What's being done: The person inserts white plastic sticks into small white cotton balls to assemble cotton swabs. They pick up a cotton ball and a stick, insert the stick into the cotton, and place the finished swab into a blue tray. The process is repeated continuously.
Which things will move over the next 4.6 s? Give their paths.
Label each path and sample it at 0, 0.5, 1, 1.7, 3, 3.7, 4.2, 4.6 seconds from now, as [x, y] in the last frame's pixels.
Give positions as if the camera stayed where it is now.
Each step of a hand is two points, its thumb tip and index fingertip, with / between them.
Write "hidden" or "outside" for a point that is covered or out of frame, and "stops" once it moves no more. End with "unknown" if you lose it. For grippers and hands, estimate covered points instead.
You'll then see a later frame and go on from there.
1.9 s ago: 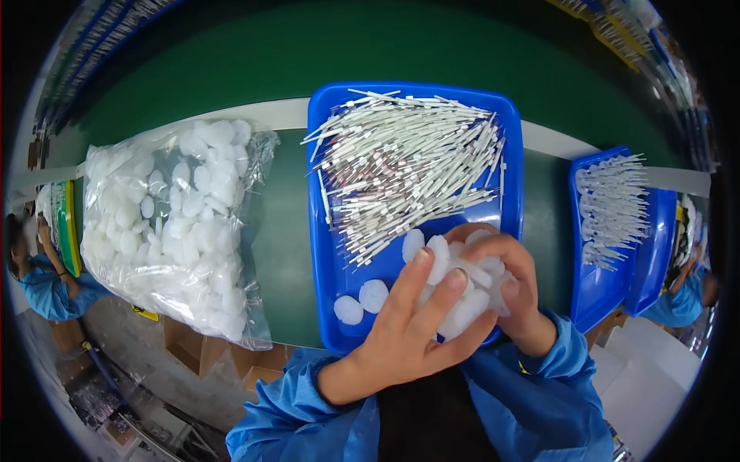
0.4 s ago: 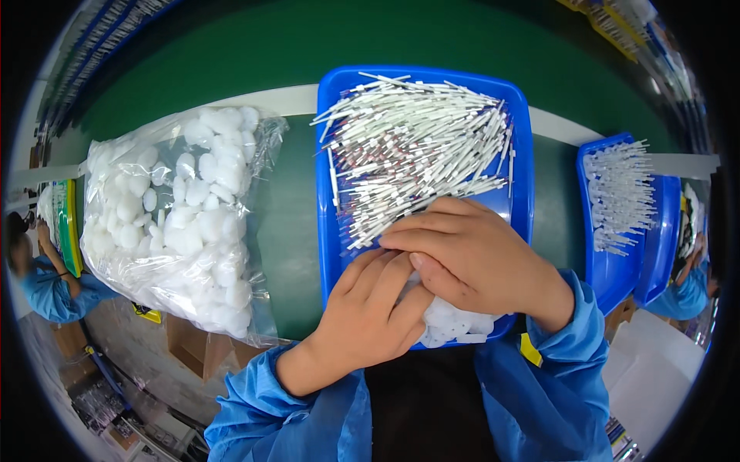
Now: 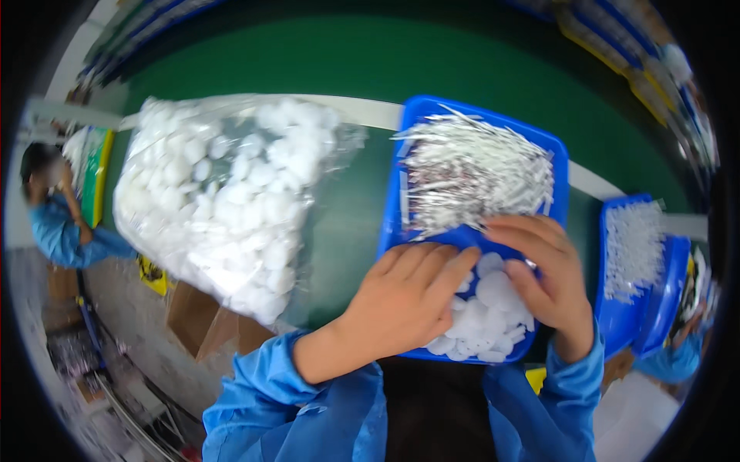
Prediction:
clear plastic bag of white discs: [222, 199] [222, 199] [230, 204] [213, 191] [220, 182] stops
left hand: [445, 302]/[468, 257] [429, 279]/[456, 229] [170, 124]/[181, 109] [261, 225]/[250, 212] [119, 193]/[108, 187] [257, 223]/[253, 186] [304, 264]/[312, 221] [404, 270]/[436, 239]
right hand: [504, 268]/[494, 238] [502, 286]/[497, 263] [505, 276]/[498, 261] [507, 269]/[498, 259] [510, 267]/[500, 260] [484, 336]/[493, 285] [475, 356]/[482, 309] [507, 243]/[505, 229]

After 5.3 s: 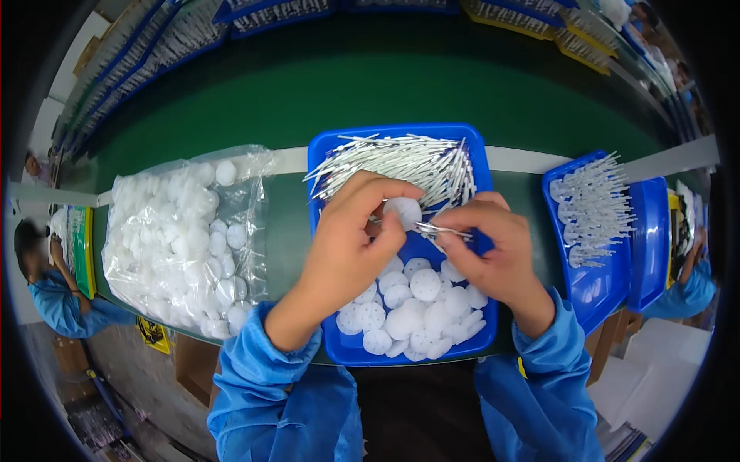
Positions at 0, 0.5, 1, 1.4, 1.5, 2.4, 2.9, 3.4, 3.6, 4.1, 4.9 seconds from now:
white perforated disc: [402, 213] [393, 204] [395, 211] [404, 216] [399, 219] [413, 242] [423, 248] [375, 205] [386, 206] [386, 207] [404, 222]
small bunch of thin white sticks: [444, 231] [430, 225] [425, 223] [430, 218] [420, 214] hidden hidden hidden [449, 228] [424, 228] [450, 236]
thin white stick: hidden hidden [418, 215] [425, 214] [417, 211] [439, 244] [449, 235] [410, 232] [408, 241] [408, 238] hidden
left hand: [394, 222]/[412, 191] [389, 220]/[393, 185] [392, 221]/[400, 189] [392, 231]/[407, 195] [392, 236]/[404, 198] [414, 256]/[423, 219] [419, 261]/[427, 232] [385, 217]/[384, 179] [387, 217]/[389, 185] [387, 220]/[391, 191] [392, 234]/[406, 204]
right hand: [443, 238]/[440, 221] [432, 230]/[425, 214] [425, 232]/[422, 215] [423, 224]/[432, 213] [421, 221]/[428, 211] [414, 251]/[421, 217] [429, 243]/[432, 220] [437, 244]/[440, 233] [426, 236]/[429, 222] [423, 239]/[422, 221] [419, 228]/[428, 220]

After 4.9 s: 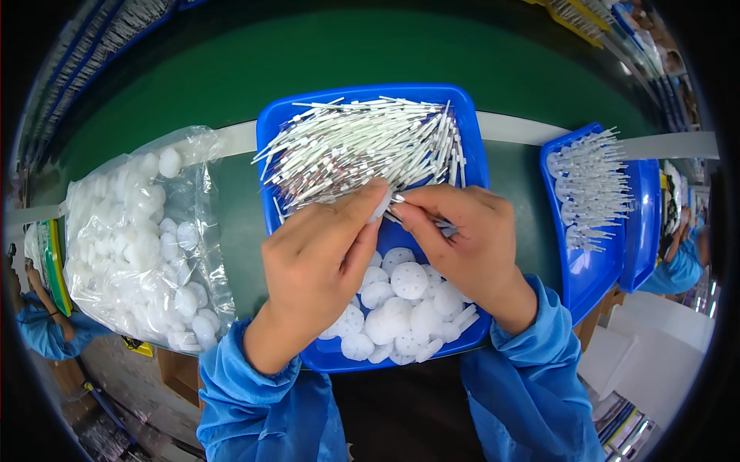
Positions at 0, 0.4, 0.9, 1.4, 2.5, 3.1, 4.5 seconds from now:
white perforated disc: [379, 207] [371, 211] [382, 208] [399, 226] [367, 212] [354, 187] [375, 208]
small bunch of thin white sticks: [437, 222] [394, 205] [431, 212] [438, 223] [424, 217] [432, 210] [435, 217]
thin white stick: hidden hidden hidden hidden [393, 230] [369, 244] hidden
thin white stick: [398, 199] [390, 197] [419, 208] hidden hidden [384, 233] hidden
left hand: [365, 221]/[381, 185] [369, 231]/[370, 189] [386, 239]/[370, 187] [387, 244]/[404, 203] [372, 239]/[378, 191] [349, 198]/[348, 149] [376, 235]/[367, 184]
right hand: [398, 213]/[409, 203] [395, 211]/[402, 201] [410, 219]/[411, 191] [408, 237]/[407, 199] [438, 219]/[439, 209] [411, 221]/[411, 208] [400, 214]/[402, 191]

